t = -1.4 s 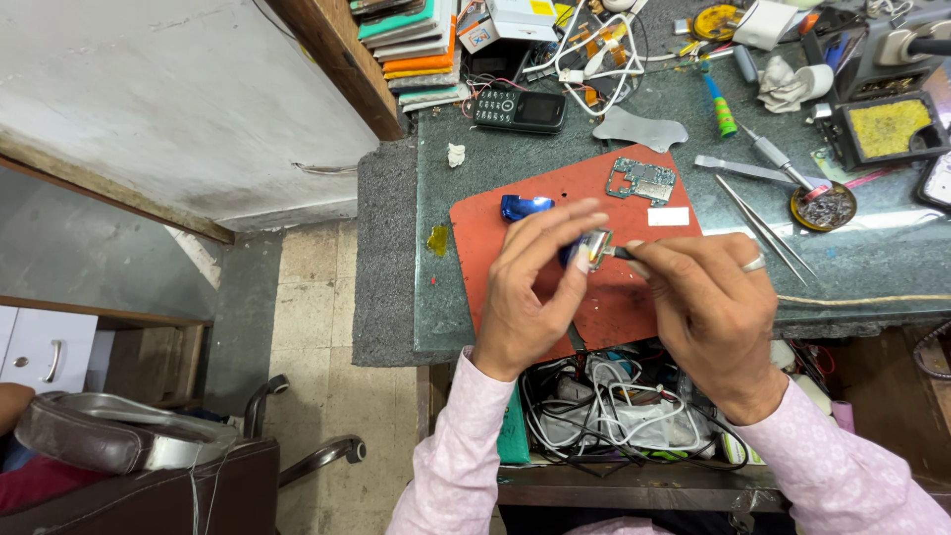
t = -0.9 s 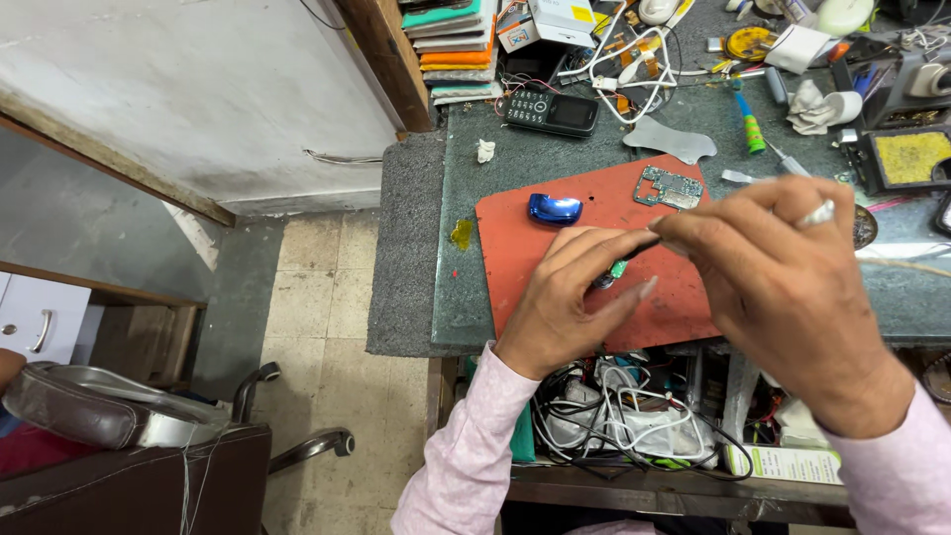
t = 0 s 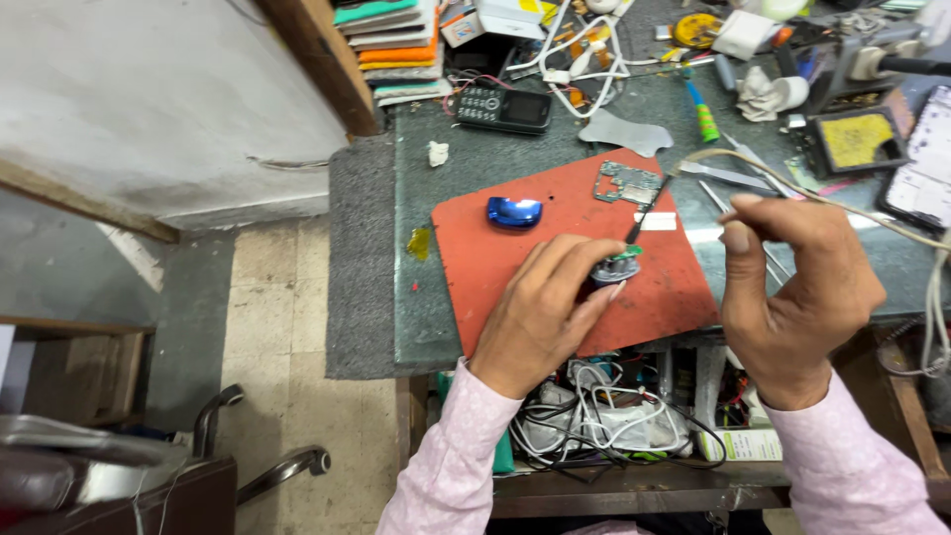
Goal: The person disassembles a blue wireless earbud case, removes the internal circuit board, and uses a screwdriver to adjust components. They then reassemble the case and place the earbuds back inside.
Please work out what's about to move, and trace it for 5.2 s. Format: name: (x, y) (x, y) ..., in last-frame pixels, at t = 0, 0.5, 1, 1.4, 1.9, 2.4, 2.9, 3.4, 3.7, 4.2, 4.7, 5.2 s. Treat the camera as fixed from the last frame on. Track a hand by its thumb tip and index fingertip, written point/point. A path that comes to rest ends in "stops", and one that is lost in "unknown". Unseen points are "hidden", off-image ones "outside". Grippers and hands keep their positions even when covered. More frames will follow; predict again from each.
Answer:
earbud case body with green circuit board: (615, 266) (611, 282) (596, 285) (596, 271) (580, 254) (584, 257) (592, 263) stops
beige charging cable: (788, 184) (794, 178) (775, 157) (779, 158) (736, 113) (721, 117) (730, 125) stops
metal tweezers: (728, 213) (739, 232) (710, 251) (699, 234) (684, 237) (692, 243) (695, 250) stops
left hand: (615, 290)/(615, 246) (616, 294)/(600, 252) (613, 300)/(608, 258) (612, 305)/(597, 241) (599, 284)/(578, 229) (597, 285)/(584, 226) (588, 295)/(603, 228) (593, 296)/(603, 228) stops
right hand: (736, 215)/(750, 205) (750, 250)/(760, 231) (727, 272)/(728, 265) (685, 259)/(684, 234) (664, 244)/(670, 230) (666, 248)/(679, 236) (665, 251)/(683, 241) (658, 253)/(679, 243) stops

